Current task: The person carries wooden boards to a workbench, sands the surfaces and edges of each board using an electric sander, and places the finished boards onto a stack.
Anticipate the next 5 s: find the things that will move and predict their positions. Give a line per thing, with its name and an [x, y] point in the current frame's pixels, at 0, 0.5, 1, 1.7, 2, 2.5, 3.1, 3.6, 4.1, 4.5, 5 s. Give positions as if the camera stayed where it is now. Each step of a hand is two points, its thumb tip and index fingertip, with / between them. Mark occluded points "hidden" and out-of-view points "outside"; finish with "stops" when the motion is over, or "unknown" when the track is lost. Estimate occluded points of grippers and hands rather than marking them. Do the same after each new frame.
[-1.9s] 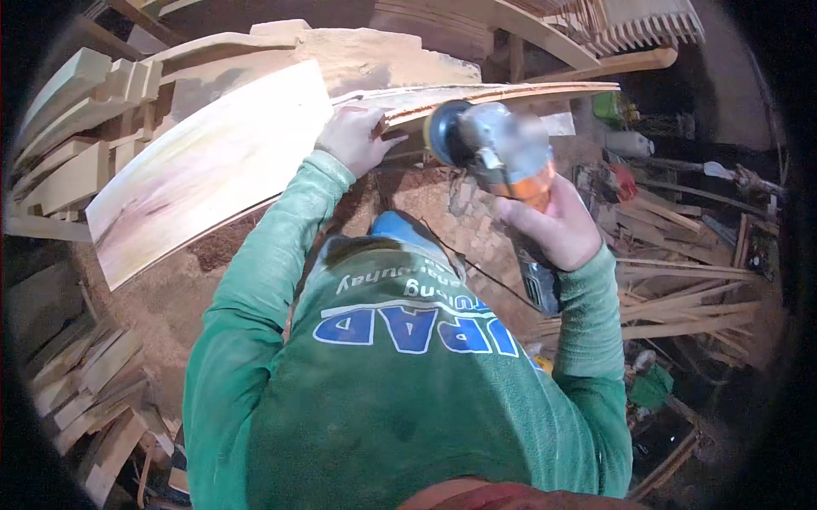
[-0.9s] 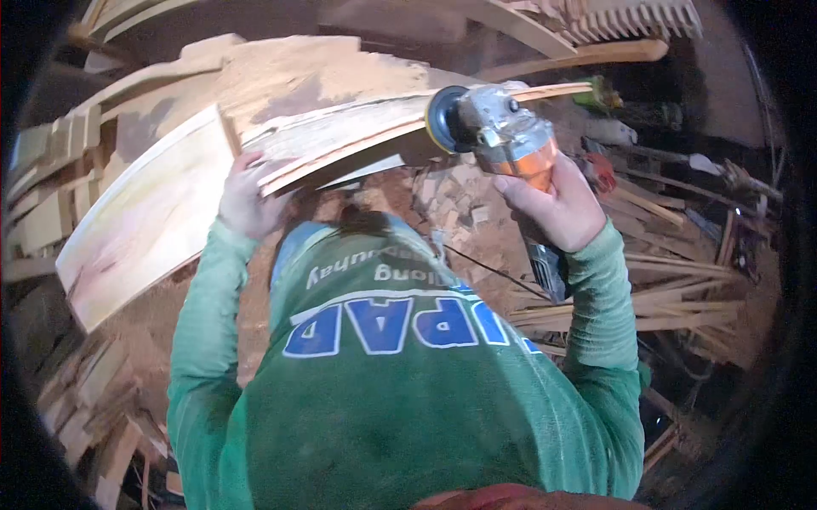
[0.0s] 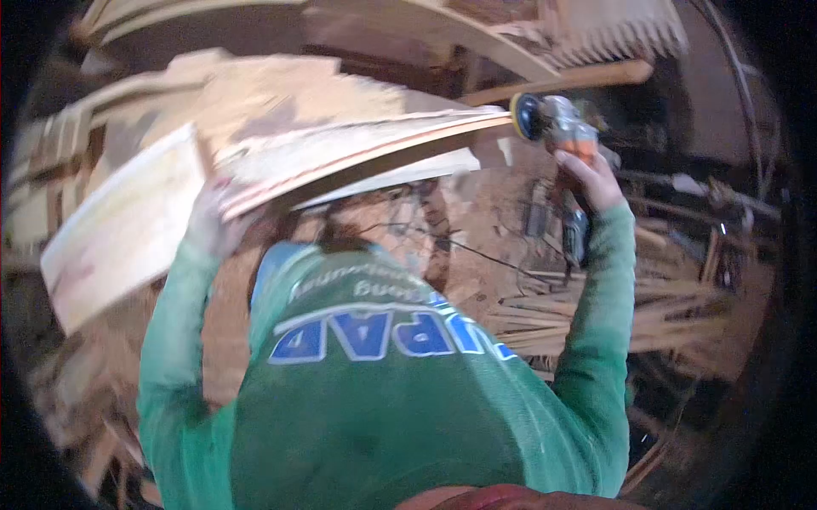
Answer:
orange and grey electric sander: [576, 150] [317, 258] [507, 183] [594, 199] [533, 246] [526, 272] [588, 231] [593, 219] [461, 243] [328, 258] [253, 278]
pair of pale wooden boards: [370, 156] [362, 164] [378, 160] [413, 142] [441, 128] [419, 159] [402, 172] [410, 167] [345, 176] [279, 190] [322, 175]
left hand: [254, 207]/[258, 187] [260, 224]/[265, 189] [250, 208]/[257, 185] [256, 201]/[249, 185] [423, 123]/[402, 103] [418, 130]/[407, 95] [383, 235]/[421, 200] [351, 179]/[408, 145] [231, 218]/[229, 191] [225, 211]/[226, 187] [223, 217]/[227, 185]
right hand: [561, 155]/[556, 147] [297, 293]/[298, 232] [472, 206]/[479, 168] [587, 192]/[581, 187] [525, 244]/[521, 241] [518, 270]/[519, 266] [580, 224]/[584, 215] [582, 215]/[582, 203] [431, 258]/[442, 213] [298, 284]/[314, 221] [229, 304]/[254, 236]

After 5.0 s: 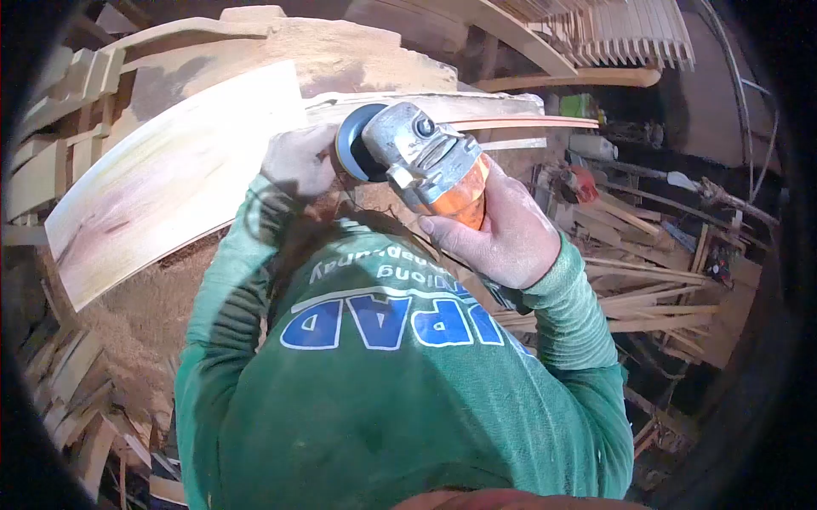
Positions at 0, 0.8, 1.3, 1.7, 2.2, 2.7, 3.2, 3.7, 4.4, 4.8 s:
orange and grey electric sander: [457, 199] [580, 166] [612, 164] [624, 163] [543, 176] [477, 189] [608, 165] [616, 186] [561, 140] [440, 91]
pair of pale wooden boards: [466, 127] [484, 127] [476, 127] [479, 129] [450, 139] [491, 130] [479, 126] [517, 132] [530, 177] [537, 183]
left hand: [343, 156]/[353, 123] [336, 153]/[341, 130] [320, 155]/[320, 137] [318, 157]/[321, 134] [339, 152]/[345, 130] [327, 155]/[337, 128] [329, 151]/[330, 129] [382, 153]/[370, 116] [463, 175]/[443, 133] [429, 235]/[424, 231]
right hand: [434, 223]/[445, 164] [575, 175]/[574, 144] [609, 164]/[607, 153] [623, 158]/[616, 155] [535, 192]/[535, 153] [482, 224]/[498, 168] [605, 168]/[602, 157] [618, 181]/[612, 174] [578, 144]/[558, 131] [458, 63]/[428, 56]

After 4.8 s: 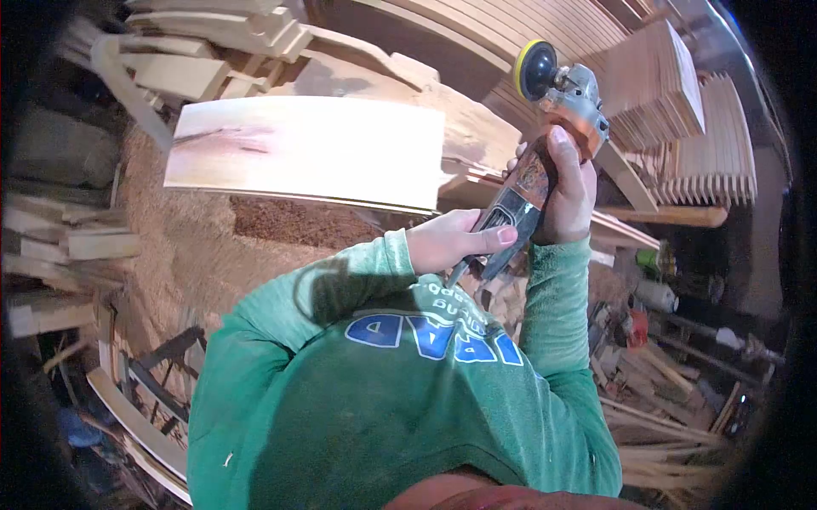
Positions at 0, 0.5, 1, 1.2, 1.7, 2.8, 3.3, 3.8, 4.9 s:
orange and grey electric sander: [546, 159] [340, 120] [321, 125] [330, 130] stops
pair of pale wooden boards: [594, 223] [594, 223] [556, 224] [557, 224] [605, 243] [737, 171] [726, 132] [709, 93] hidden
left hand: [519, 231]/[510, 248] [350, 189]/[333, 151] [293, 174]/[289, 130] [303, 181]/[296, 135] [311, 185]/[290, 136] [680, 157]/[672, 154] [580, 184]/[572, 175] [456, 171]/[458, 154] [444, 164]/[443, 151]
right hand: [561, 133]/[545, 130] [574, 145]/[597, 144] [598, 214]/[591, 218] [599, 216]/[588, 221] [639, 259]/[648, 247] [706, 236]/[699, 200] [703, 155]/[695, 151] [699, 115]/[687, 120] [625, 164]/[624, 174]

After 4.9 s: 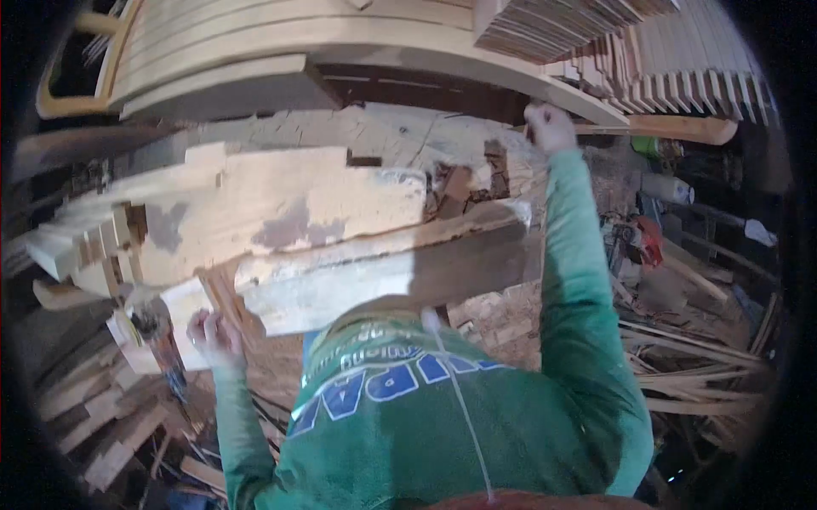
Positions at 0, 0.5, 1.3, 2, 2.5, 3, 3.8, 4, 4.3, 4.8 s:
orange and grey electric sander: [162, 347] [162, 347] [179, 360] [310, 389] [252, 404] [204, 372] [213, 392] [200, 324] [200, 345] [210, 386]
left hand: [226, 322]/[218, 314] [224, 339]/[215, 332] [200, 386]/[187, 353] [251, 396]/[250, 381] [156, 314]/[149, 302] [152, 316]/[148, 305] [150, 311]/[147, 301] [152, 310]/[148, 299] [152, 308]/[147, 298] [146, 318]/[146, 308]
right hand: [526, 109]/[533, 121] [537, 176]/[544, 183] [197, 383]/[200, 361] [288, 391]/[296, 372] [253, 418]/[254, 390] [198, 388]/[211, 358] [212, 407]/[220, 379] [197, 349]/[216, 326] [193, 367]/[215, 342] [211, 407]/[219, 372]

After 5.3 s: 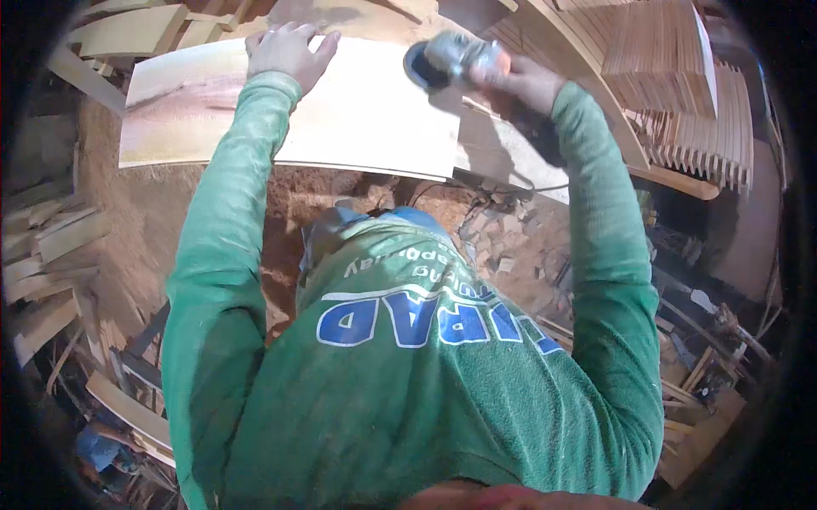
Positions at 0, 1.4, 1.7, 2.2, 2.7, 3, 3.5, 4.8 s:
orange and grey electric sander: [493, 68] [503, 119] [481, 116] [471, 168] [472, 119] [550, 101] [598, 214] [509, 100]
pale wooden board with reddish streak: [300, 106] [300, 106] [300, 106] [300, 106] [300, 106] [308, 96] [381, 70] [306, 118]
left hand: [335, 39]/[311, 34] [334, 35]/[315, 32] [336, 35]/[316, 34] [337, 38]/[316, 32] [340, 39]/[315, 32] [337, 49]/[314, 43] [392, 65]/[350, 18] [312, 65]/[289, 58]
right hand: [469, 81]/[476, 85] [482, 133]/[484, 127] [459, 138]/[469, 124] [456, 197]/[457, 166] [449, 148]/[454, 122] [529, 113]/[529, 105] [584, 217]/[582, 204] [488, 111]/[492, 109]

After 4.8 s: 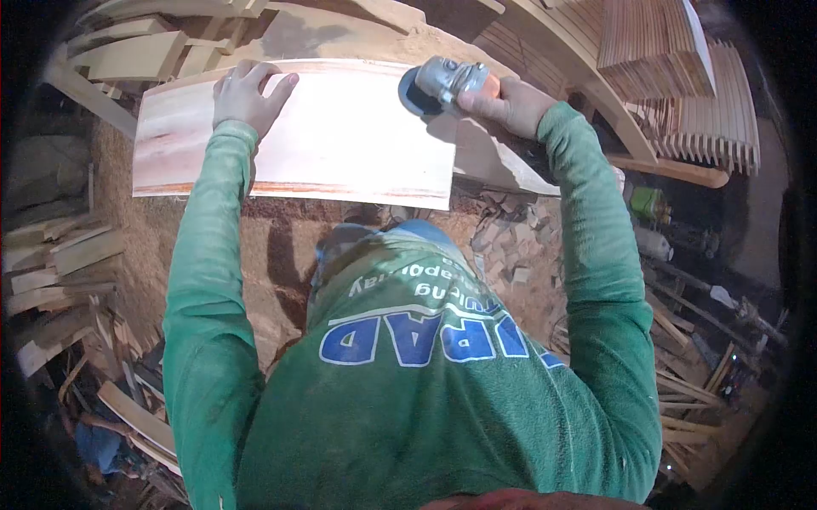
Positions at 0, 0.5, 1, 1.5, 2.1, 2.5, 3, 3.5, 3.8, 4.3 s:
orange and grey electric sander: [483, 92] [466, 172] [470, 179] [481, 95] [487, 103] [451, 184] [451, 196] [548, 122] [565, 220] [505, 231]
left hand: [293, 80]/[274, 76] [295, 72]/[268, 76] [294, 70]/[268, 74] [297, 69]/[272, 75] [297, 67]/[265, 77] [298, 66]/[267, 78] [310, 84]/[279, 73] [313, 94]/[284, 70] [301, 91]/[280, 81] [319, 72]/[291, 68]
right hand: [456, 103]/[471, 104] [449, 207]/[465, 177] [446, 209]/[448, 189] [450, 99]/[464, 111] [464, 117]/[471, 112] [435, 217]/[434, 184] [428, 230]/[435, 193] [540, 104]/[530, 123] [577, 211]/[554, 210] [485, 250]/[487, 221]

